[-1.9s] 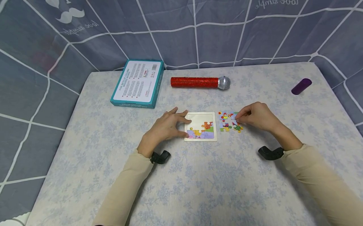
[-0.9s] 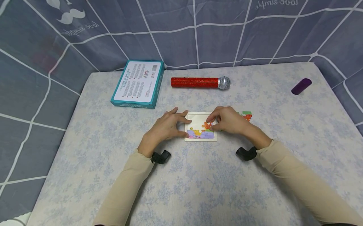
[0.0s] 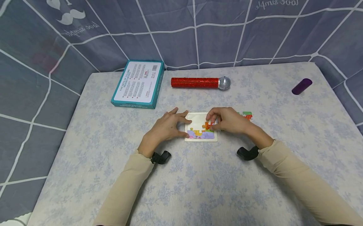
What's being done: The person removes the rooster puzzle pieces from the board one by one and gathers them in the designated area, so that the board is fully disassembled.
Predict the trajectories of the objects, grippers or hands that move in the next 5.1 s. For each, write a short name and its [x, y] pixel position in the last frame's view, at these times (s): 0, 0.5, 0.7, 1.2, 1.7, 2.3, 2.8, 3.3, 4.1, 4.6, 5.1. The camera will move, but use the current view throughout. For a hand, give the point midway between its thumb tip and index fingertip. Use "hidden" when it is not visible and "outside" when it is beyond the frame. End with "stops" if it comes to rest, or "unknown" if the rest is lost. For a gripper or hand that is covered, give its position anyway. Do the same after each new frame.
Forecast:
orange and green puzzle piece: [208, 126] [207, 126] [207, 127] [210, 125] [229, 124] [249, 125] stops
right hand: [207, 125] [206, 125] [206, 125] [209, 124] [227, 122] [248, 122] [248, 124] [247, 124] [248, 125] [249, 119] [211, 128]

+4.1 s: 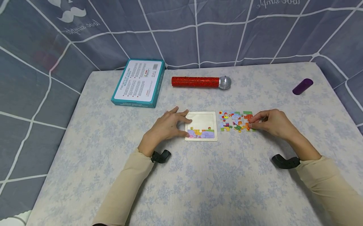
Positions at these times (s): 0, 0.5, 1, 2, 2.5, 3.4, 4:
right hand: [248, 125] [249, 119] [211, 127] [194, 134] stops

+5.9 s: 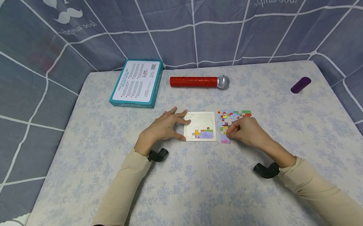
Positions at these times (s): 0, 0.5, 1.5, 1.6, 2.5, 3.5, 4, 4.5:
yellow and purple puzzle piece: [199, 134] [199, 134] [199, 134] [199, 134] [199, 135] [241, 139] stops
right hand: [227, 136] [217, 132] [202, 134] [202, 134] [204, 133] [243, 137] stops

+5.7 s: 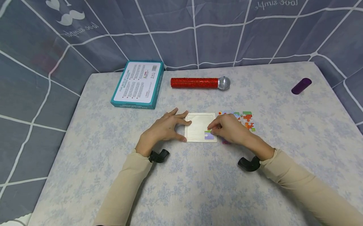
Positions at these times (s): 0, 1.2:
purple and green corner puzzle piece: [209, 135] [241, 136]
right hand: [209, 131] [241, 130]

